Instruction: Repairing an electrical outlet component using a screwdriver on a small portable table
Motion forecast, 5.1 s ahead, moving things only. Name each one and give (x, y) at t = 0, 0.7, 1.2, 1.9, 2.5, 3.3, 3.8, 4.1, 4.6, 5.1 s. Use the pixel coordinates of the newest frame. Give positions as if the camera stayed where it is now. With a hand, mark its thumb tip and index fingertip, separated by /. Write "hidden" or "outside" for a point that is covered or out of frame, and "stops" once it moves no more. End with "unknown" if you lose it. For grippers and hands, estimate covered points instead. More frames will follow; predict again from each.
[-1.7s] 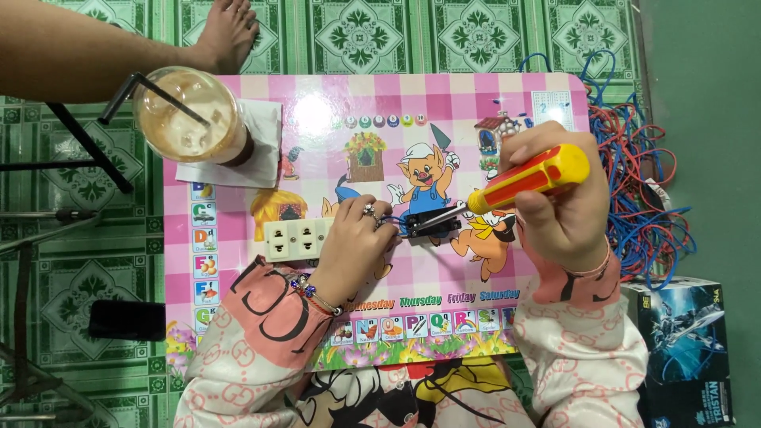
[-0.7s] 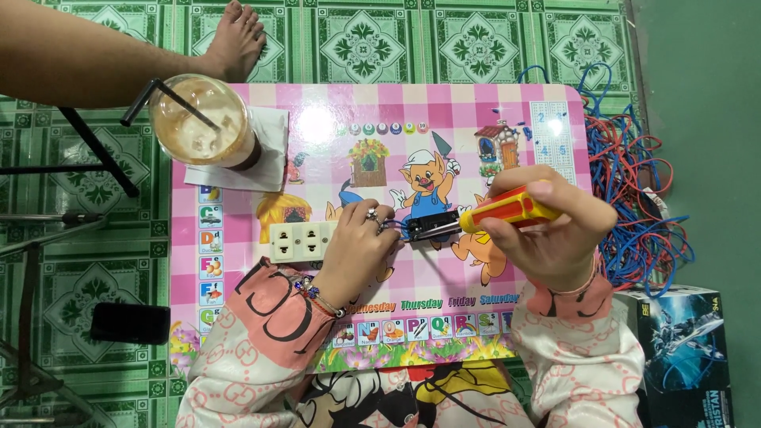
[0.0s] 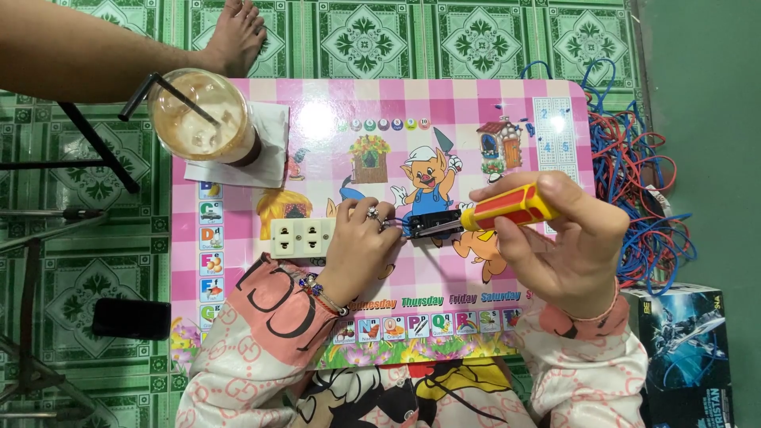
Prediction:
red and yellow screwdriver: (487, 213) (488, 223) (483, 218) (492, 228) (484, 223) (483, 223) (485, 220) (485, 225) stops
right hand: (502, 229)/(545, 173) (475, 257)/(534, 208) (469, 232)/(514, 173) (492, 225)/(545, 200) (478, 237)/(539, 207) (505, 249)/(543, 209) (487, 236)/(537, 211) (491, 248)/(537, 220) (483, 246)/(524, 208) (503, 249)/(518, 220)

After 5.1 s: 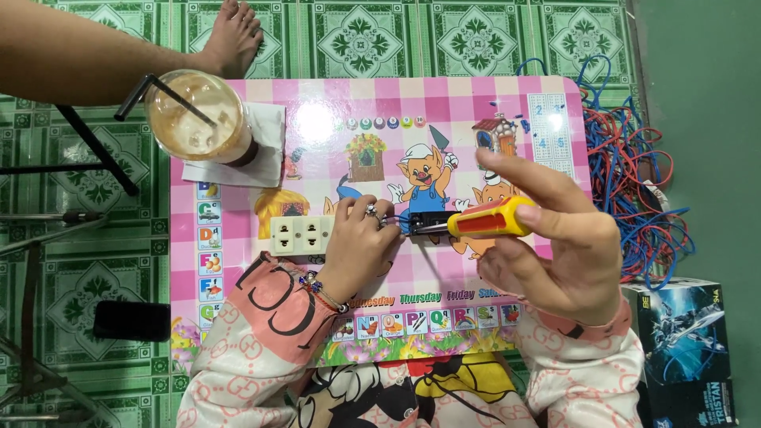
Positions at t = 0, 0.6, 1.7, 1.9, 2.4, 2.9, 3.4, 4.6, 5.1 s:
right hand: (500, 247)/(514, 217) (495, 245)/(530, 214) (471, 226)/(530, 200) (507, 249)/(524, 221) (486, 240)/(535, 215) (474, 237)/(532, 174) (496, 247)/(509, 204) (485, 257)/(513, 210) (483, 244)/(519, 199)

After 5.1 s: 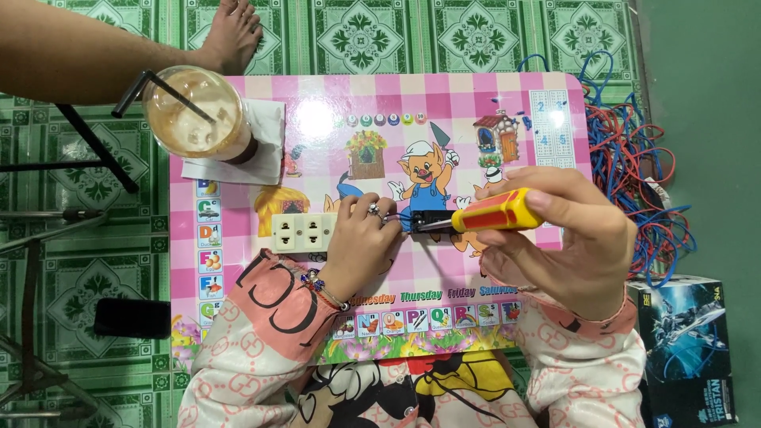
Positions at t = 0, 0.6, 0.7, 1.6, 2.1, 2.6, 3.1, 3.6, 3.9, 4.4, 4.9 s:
red and yellow screwdriver: (479, 218) (481, 214) (482, 211) (478, 218) (484, 217) (486, 215) (488, 206) (479, 197) (476, 205) (477, 214) (471, 212)
small black circuit breaker: (434, 221) (434, 221) (434, 221) (434, 221) (434, 221) (443, 235) (440, 225) (438, 223) stops
left hand: (401, 231)/(394, 229) (401, 232)/(394, 228) (402, 233)/(394, 229) (407, 231)/(396, 227) (414, 236)/(401, 211) (429, 246)/(448, 197) (429, 233)/(433, 194) (425, 227)/(427, 189) stops
right hand: (485, 241)/(523, 196) (503, 237)/(540, 194) (491, 229)/(541, 189) (488, 247)/(513, 202) (498, 248)/(523, 199) (498, 250)/(523, 196) (484, 192)/(546, 177) (475, 184)/(529, 166) (499, 222)/(526, 180) (484, 240)/(512, 202) (463, 229)/(509, 205)

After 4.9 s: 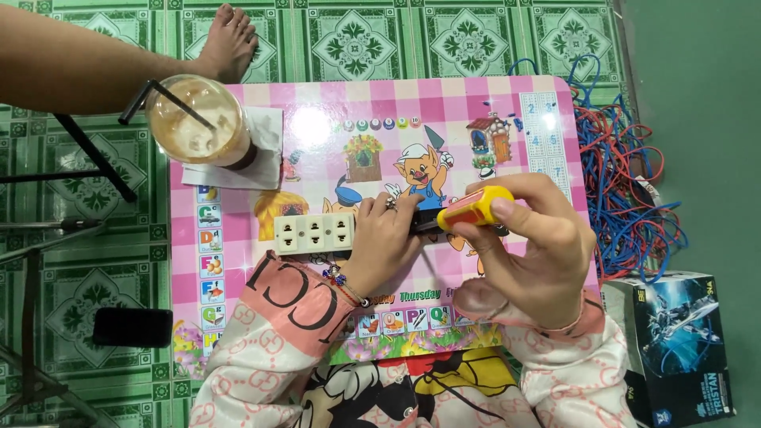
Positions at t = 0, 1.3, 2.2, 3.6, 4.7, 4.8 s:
red and yellow screwdriver: (464, 212) (481, 158) (424, 160) stops
white power socket with blue wires: (314, 233) (307, 235) (307, 236) (299, 236) stops
left hand: (419, 230)/(419, 192) (399, 244)/(391, 223) (400, 236)/(395, 234) (390, 216)/(389, 211) stops
right hand: (457, 229)/(500, 204) (516, 182)/(546, 179) (419, 237)/(426, 207) (409, 215)/(404, 202) (409, 210)/(409, 195) (408, 210)/(410, 202)

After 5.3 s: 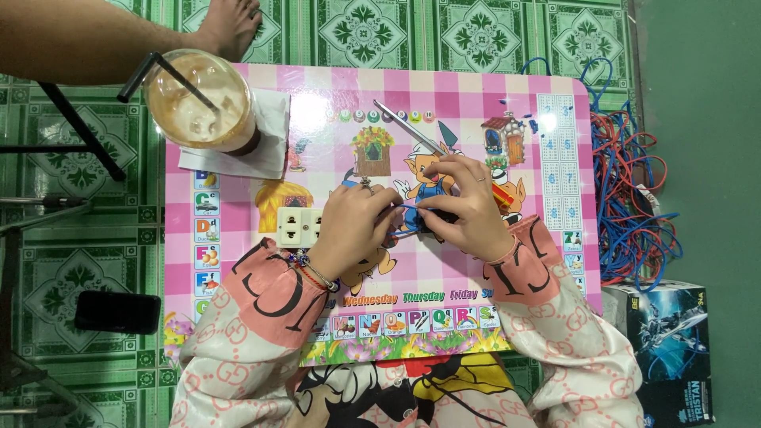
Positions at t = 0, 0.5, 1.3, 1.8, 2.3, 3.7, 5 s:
small black circuit breaker: (438, 219) (442, 221) (438, 221) (434, 219) (432, 220) (439, 235) (439, 235)
white power socket with blue wires: (310, 227) (311, 227) (311, 228) (310, 228) (310, 228) (313, 231) (314, 244)
left hand: (397, 208)/(399, 205) (397, 207)/(398, 204) (398, 208)/(399, 205) (397, 209)/(400, 204) (397, 211)/(400, 206) (396, 204)/(395, 199) (398, 224)/(393, 222)
right hand: (418, 206)/(420, 206) (443, 185)/(443, 189) (437, 196)/(436, 172) (419, 210)/(417, 201) (417, 200)/(420, 204) (456, 173)/(440, 170) (439, 189)/(415, 199)

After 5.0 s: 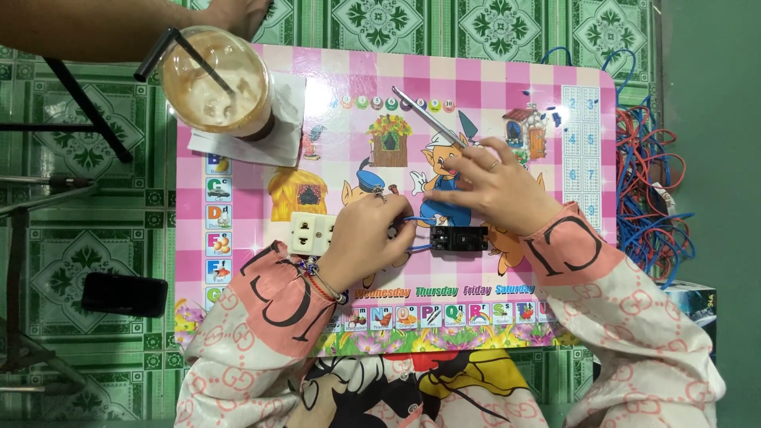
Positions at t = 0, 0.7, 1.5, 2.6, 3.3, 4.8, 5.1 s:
small black circuit breaker: (459, 239) (459, 239) (459, 239) (464, 231) (462, 226) (467, 223) (463, 252)
left hand: (411, 219)/(406, 216) (413, 219)/(406, 216) (413, 218)/(406, 214) (414, 214)/(416, 211) (412, 211)/(417, 205) (414, 213)/(422, 207) (411, 223)/(416, 215)
right hand: (455, 182)/(429, 193) (452, 148)/(428, 155) (452, 184)/(436, 199) (451, 237)/(449, 211) (450, 228)/(449, 209) (455, 228)/(459, 207) (453, 266)/(442, 226)

